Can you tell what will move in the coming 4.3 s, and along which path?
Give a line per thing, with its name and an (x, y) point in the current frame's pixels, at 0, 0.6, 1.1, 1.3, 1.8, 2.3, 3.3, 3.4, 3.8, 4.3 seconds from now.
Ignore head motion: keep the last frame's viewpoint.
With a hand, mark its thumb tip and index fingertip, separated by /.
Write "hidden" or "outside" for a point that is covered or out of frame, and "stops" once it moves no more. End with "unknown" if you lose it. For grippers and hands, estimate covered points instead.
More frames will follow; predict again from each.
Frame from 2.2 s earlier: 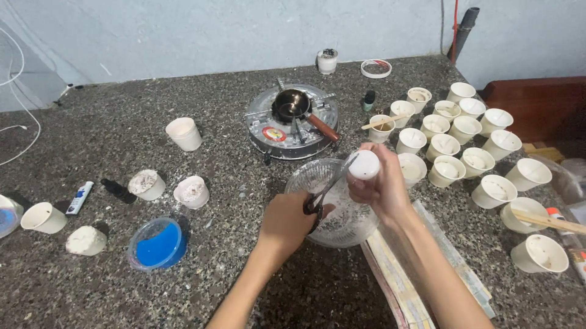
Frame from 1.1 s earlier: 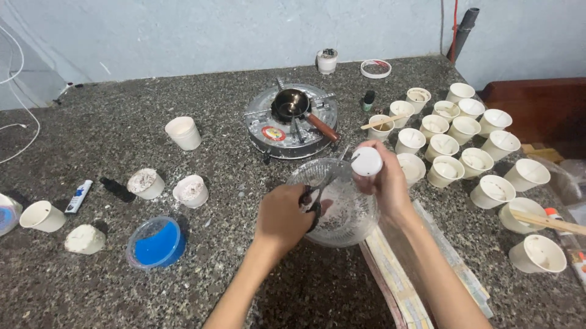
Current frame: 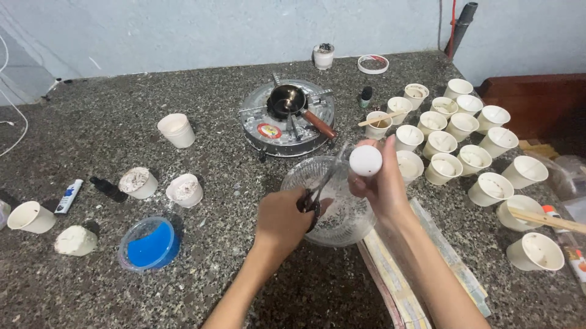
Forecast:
black-handled scissors: (320, 188) (323, 189) (328, 195) (328, 195) (320, 190) (322, 188) (325, 194) stops
left hand: (316, 209)/(308, 207) (323, 211)/(307, 203) (320, 219)/(307, 210) (323, 219)/(309, 219) (319, 210)/(308, 216) (318, 213)/(306, 210) (319, 216)/(306, 216) (319, 216)/(306, 216) (318, 218)/(308, 224) (331, 212)/(313, 222)
right hand: (396, 137)/(358, 148) (392, 137)/(351, 145) (379, 139)/(358, 146) (375, 139)/(359, 145) (382, 136)/(357, 146) (382, 143)/(365, 142) (386, 137)/(359, 141) (383, 138)/(358, 142) (376, 141)/(355, 149) (380, 142)/(360, 144)

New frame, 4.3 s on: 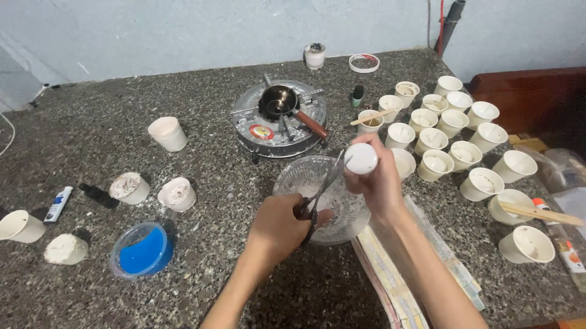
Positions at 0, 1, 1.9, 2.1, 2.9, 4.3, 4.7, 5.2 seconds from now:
left hand: (325, 212)/(307, 223) (315, 222)/(299, 199) (315, 223)/(306, 224) (318, 221)/(311, 226) (318, 218)/(310, 222) (336, 213)/(306, 221) (323, 211)/(303, 227) (317, 223)/(306, 224)
right hand: (371, 141)/(352, 143) (373, 141)/(344, 150) (367, 147)/(353, 155) (373, 143)/(356, 150) (368, 141)/(358, 150) (366, 144)/(354, 158) (362, 140)/(344, 152) (378, 139)/(344, 150)

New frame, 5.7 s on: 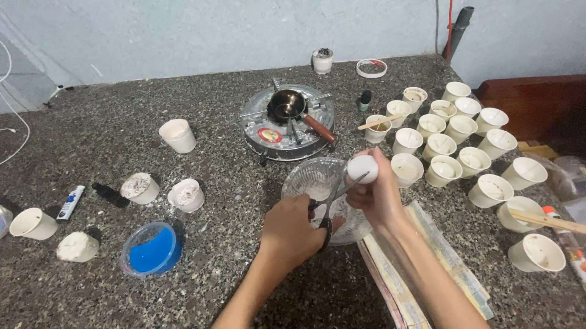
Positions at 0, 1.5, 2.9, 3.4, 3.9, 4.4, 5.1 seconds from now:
left hand: (325, 225)/(311, 217) (338, 212)/(306, 226) (338, 219)/(309, 212) (324, 228)/(314, 228) (331, 227)/(314, 225) (341, 224)/(312, 216) (326, 223)/(316, 224)
right hand: (377, 147)/(355, 157) (373, 143)/(358, 158) (366, 147)/(351, 173) (381, 143)/(357, 159) (402, 142)/(360, 163) (371, 154)/(355, 169) (379, 148)/(353, 159)

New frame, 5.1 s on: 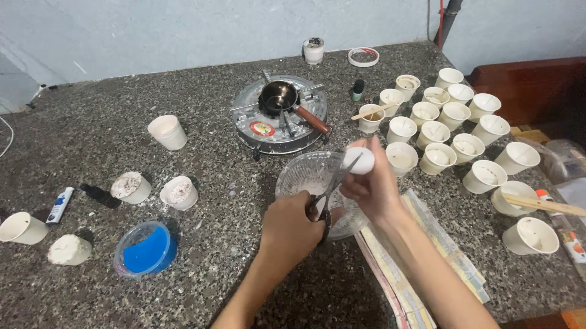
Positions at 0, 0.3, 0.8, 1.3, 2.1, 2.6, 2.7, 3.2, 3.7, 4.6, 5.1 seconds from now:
left hand: (322, 215)/(312, 217) (323, 223)/(310, 213) (347, 216)/(313, 227) (343, 214)/(306, 226) (327, 215)/(311, 207) (315, 221)/(306, 215) (313, 218)/(306, 218) (327, 216)/(309, 209) (322, 217)/(311, 215) (342, 210)/(311, 209) (333, 214)/(315, 218)
right hand: (373, 137)/(348, 149) (367, 138)/(345, 148) (365, 148)/(356, 155) (366, 137)/(345, 158) (367, 138)/(340, 143) (369, 139)/(344, 155) (370, 137)/(344, 153) (370, 137)/(345, 150) (372, 142)/(353, 149) (373, 145)/(353, 147) (380, 151)/(361, 150)

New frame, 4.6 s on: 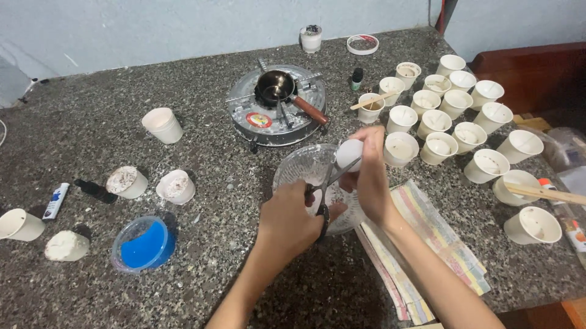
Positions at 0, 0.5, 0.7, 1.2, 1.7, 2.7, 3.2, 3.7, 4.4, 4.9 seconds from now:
left hand: (341, 202)/(310, 201) (332, 206)/(314, 211) (333, 200)/(312, 211) (329, 212)/(314, 201) (321, 219)/(312, 205) (323, 204)/(314, 212) (328, 210)/(310, 208) (335, 205)/(311, 205) (342, 199)/(307, 211) (348, 203)/(314, 202)
right hand: (373, 135)/(353, 137) (380, 141)/(360, 141) (387, 141)/(367, 140) (384, 132)/(358, 134) (373, 135)/(350, 144) (380, 141)/(360, 143) (386, 123)/(354, 145) (365, 136)/(350, 149) (383, 123)/(344, 145) (381, 130)/(351, 147)

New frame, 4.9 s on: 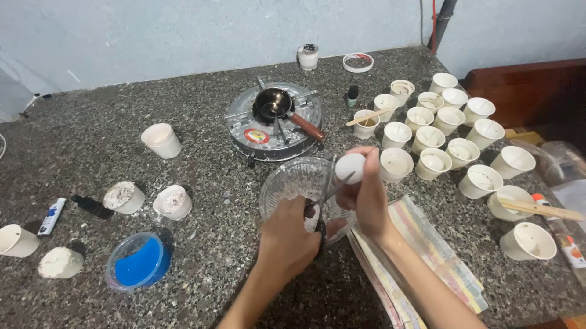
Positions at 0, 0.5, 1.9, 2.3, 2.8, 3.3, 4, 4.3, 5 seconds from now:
black-handled scissors: (321, 201) (318, 205) (319, 207) (317, 214) (323, 201) (320, 203) (323, 203) (320, 214) (323, 205)
left hand: (343, 218)/(310, 217) (322, 219)/(303, 224) (322, 217)/(304, 226) (336, 209)/(309, 232) (323, 228)/(302, 195) (315, 225)/(307, 222) (319, 228)/(309, 221) (337, 219)/(307, 240) (317, 229)/(308, 222)
right hand: (373, 147)/(345, 163) (360, 151)/(347, 165) (369, 142)/(345, 150) (370, 143)/(347, 144) (365, 142)/(345, 146) (367, 146)/(345, 152) (364, 148)/(347, 158) (368, 145)/(352, 157) (370, 152)/(348, 156)

